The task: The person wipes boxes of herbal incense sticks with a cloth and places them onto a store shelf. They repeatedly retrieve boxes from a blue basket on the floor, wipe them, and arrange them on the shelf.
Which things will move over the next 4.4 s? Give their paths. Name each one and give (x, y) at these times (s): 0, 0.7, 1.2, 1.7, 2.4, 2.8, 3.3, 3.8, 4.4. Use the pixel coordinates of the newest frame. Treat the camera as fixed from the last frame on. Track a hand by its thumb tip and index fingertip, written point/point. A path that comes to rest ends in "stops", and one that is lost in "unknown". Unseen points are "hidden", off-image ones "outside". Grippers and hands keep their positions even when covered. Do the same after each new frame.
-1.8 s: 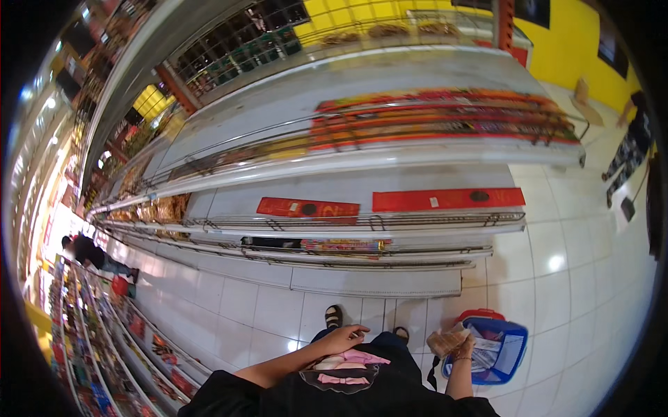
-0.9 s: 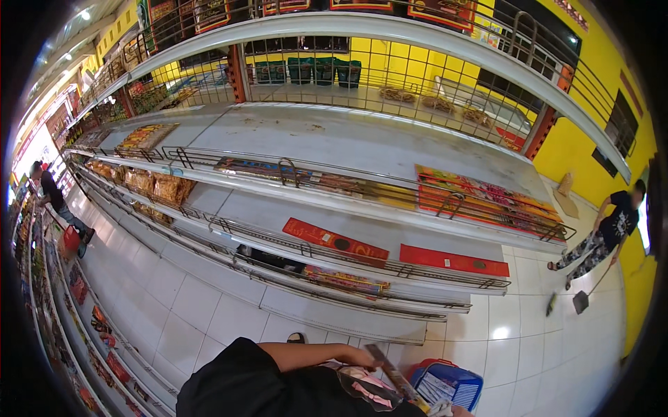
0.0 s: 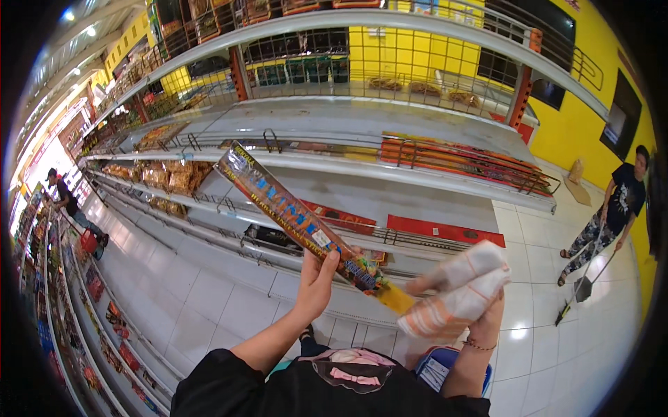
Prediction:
white cloth with orange stripes: (459, 290) (367, 272) (374, 275) (452, 268) (475, 299) (405, 300) (468, 262) (378, 300) (373, 327)
long dark incense pack with yellow end: (308, 229) (390, 221) (408, 222) (376, 247) (465, 282) (439, 247) (435, 262) (441, 217) (318, 237)
left hand: (333, 254)/(335, 238) (353, 309)/(366, 285) (349, 309)/(357, 283) (342, 292)/(345, 287) (360, 323)/(361, 325) (348, 315)/(352, 316) (337, 311)/(342, 312) (355, 305)/(358, 298) (342, 274)/(355, 262)
right hand: (496, 278)/(486, 263) (384, 224)/(381, 206) (401, 228)/(398, 210) (525, 228)/(514, 202) (542, 250)/(524, 223) (438, 251)/(434, 235) (523, 214)/(512, 196) (379, 274)/(377, 255) (353, 319)/(347, 306)

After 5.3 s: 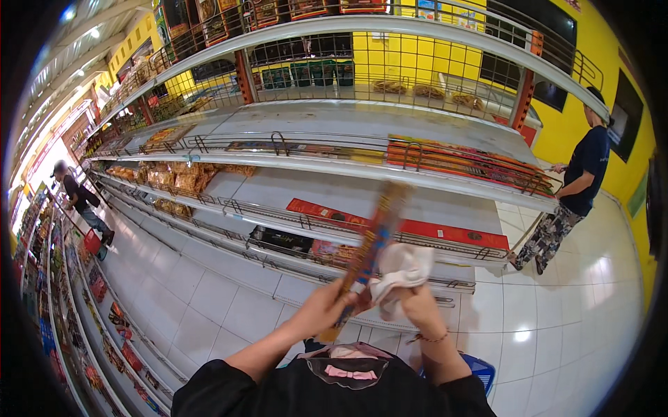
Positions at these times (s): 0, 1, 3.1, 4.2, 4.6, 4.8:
white cloth with orange stripes: (402, 273) (447, 275) (393, 328) (330, 292) (321, 289) (314, 286)
long dark incense pack with yellow end: (365, 261) (340, 278) (316, 283) (273, 102) (302, 120) (309, 131)
left hand: (353, 295)/(357, 280) (333, 312)/(341, 304) (328, 305)/(350, 281) (261, 113)/(278, 93) (299, 132)/(321, 115) (300, 142)/(325, 127)
right hand: (391, 285)/(391, 270) (483, 268)/(470, 237) (391, 341)/(390, 340) (326, 308)/(329, 309) (312, 302)/(318, 304) (304, 300)/(309, 300)

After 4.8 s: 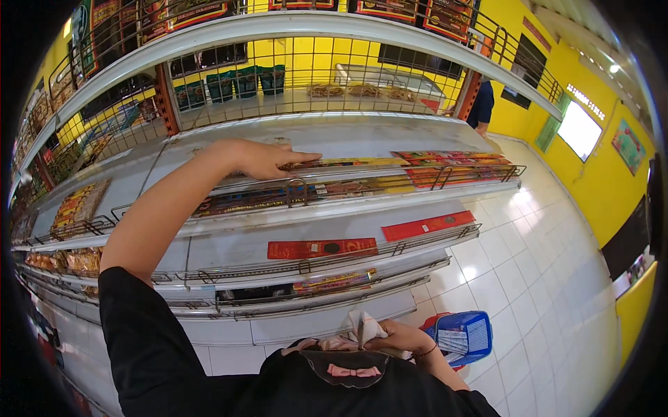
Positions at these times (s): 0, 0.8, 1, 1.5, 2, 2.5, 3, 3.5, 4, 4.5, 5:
white cloth with orange stripes: (362, 329) (352, 330) (347, 330) (357, 328) (363, 332) (350, 330) (349, 331) (382, 320) (444, 344) (443, 371) (431, 371)
long dark incense pack with yellow end: (305, 164) (304, 176) (300, 178) (301, 181) (296, 180) (298, 182) (296, 182) (317, 175) stops
left hand: (296, 181)/(320, 155) (294, 185)/(323, 166) (298, 186)/(324, 169) (301, 182)/(323, 167) (239, 190)/(254, 170) (233, 197)/(247, 179) (233, 198)/(249, 178) (280, 231)/(286, 136) (374, 294)/(372, 281) (348, 349)/(348, 335) (366, 367)/(362, 359)
right hand: (366, 347)/(363, 344) (351, 346)/(350, 343) (353, 345)/(353, 343) (356, 347)/(354, 340) (358, 345)/(356, 342) (347, 345)/(347, 344) (347, 346)/(347, 344) (379, 327)/(376, 327) (458, 326)/(450, 325) (449, 361)/(444, 365) (435, 360)/(434, 367)

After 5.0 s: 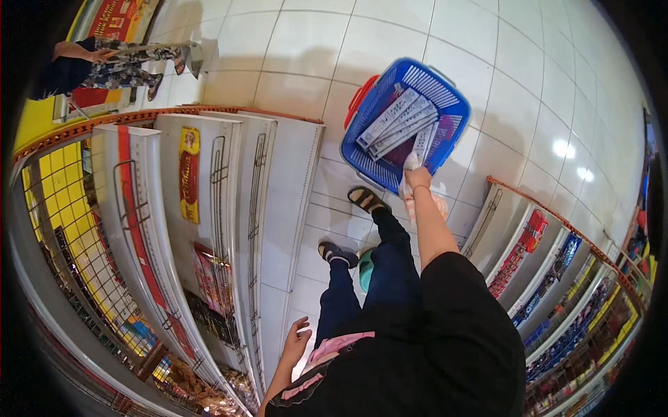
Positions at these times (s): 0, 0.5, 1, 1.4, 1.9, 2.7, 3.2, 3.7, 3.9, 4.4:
white cloth with orange stripes: (413, 186) (425, 189) (413, 186) (411, 189) (407, 222) (323, 313) outside (240, 392) (241, 403) outside
pair of white and blue Jumbo incense boxes: (424, 143) (424, 143) (424, 143) (421, 146) (396, 166) (180, 311) (165, 384) outside outside outside
left hand: (311, 332)/(306, 319) (312, 326)/(308, 314) (313, 324)/(309, 312) (314, 318)/(310, 306) (319, 277)/(317, 261) (230, 378)/(216, 337) outside/(207, 410) outside outside outside
right hand: (405, 170)/(414, 174) (405, 164)/(411, 173) (403, 174)/(412, 172) (406, 173)/(414, 173) (410, 201)/(407, 198) (332, 321)/(290, 263) unknown

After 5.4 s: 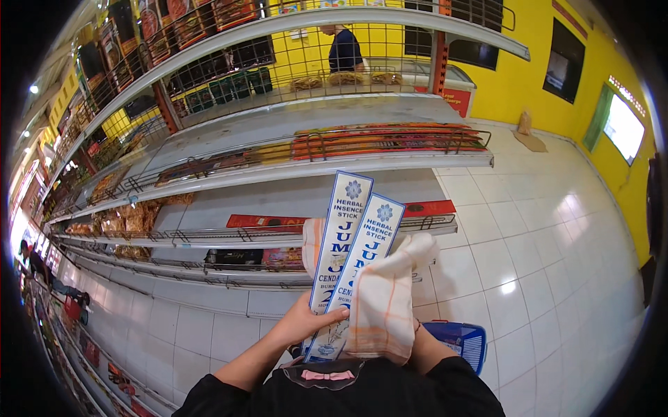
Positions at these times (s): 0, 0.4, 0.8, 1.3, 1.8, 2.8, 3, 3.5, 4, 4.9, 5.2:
white cloth with orange stripes: (384, 297) (379, 296) (400, 268) (409, 275) (417, 268) (376, 296) (401, 276) hidden hidden (248, 251) (190, 251)
pair of white and blue Jumbo incense boxes: (350, 266) (335, 272) (333, 286) (335, 279) (349, 283) (356, 271) (360, 271) (323, 242) (237, 251) (130, 234) (167, 227)
left hand: (348, 312)/(346, 296) (327, 331)/(321, 310) (313, 338)/(310, 320) (320, 335)/(318, 318) (323, 341)/(324, 323) (330, 335)/(330, 318) (330, 335)/(329, 314) (317, 314)/(313, 297) (265, 276)/(255, 261) (148, 241)/(143, 235) (174, 245)/(171, 237)
right hand: (363, 287)/(347, 272) (367, 290)/(352, 274) (382, 241)/(371, 225) (392, 278)/(383, 257) (403, 233)/(394, 216) (349, 303)/(339, 283) (356, 302)/(345, 282) unknown

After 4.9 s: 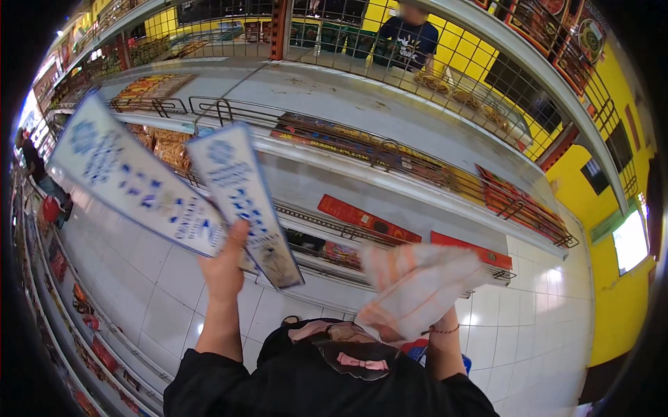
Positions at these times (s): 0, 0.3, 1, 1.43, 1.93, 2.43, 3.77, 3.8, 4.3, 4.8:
white cloth with orange stripes: (417, 287) (333, 267) (389, 242) (341, 286) (399, 238) (344, 271) (258, 303) (259, 306) (308, 306) (306, 307)
pair of white and blue Jumbo incense boxes: (204, 198) (281, 208) (297, 252) (311, 242) (318, 261) (304, 235) (153, 179) (145, 168) (211, 75) (242, 60)
left hand: (245, 225)/(229, 205) (295, 244)/(286, 226) (277, 289)/(277, 272) (288, 284)/(287, 263) (291, 291)/(288, 276) (291, 288)/(289, 265) (186, 215)/(177, 196) (174, 205)/(167, 187) (136, 108)/(140, 82) (206, 59)/(221, 38)
right hand: (389, 299)/(385, 268) (311, 255)/(330, 216) (407, 233)/(405, 215) (337, 257)/(314, 240) (433, 234)/(415, 210) (343, 247)/(335, 226) (249, 310)/(250, 296) (251, 311)/(252, 299) (300, 307)/(299, 296) (299, 307)/(298, 299)

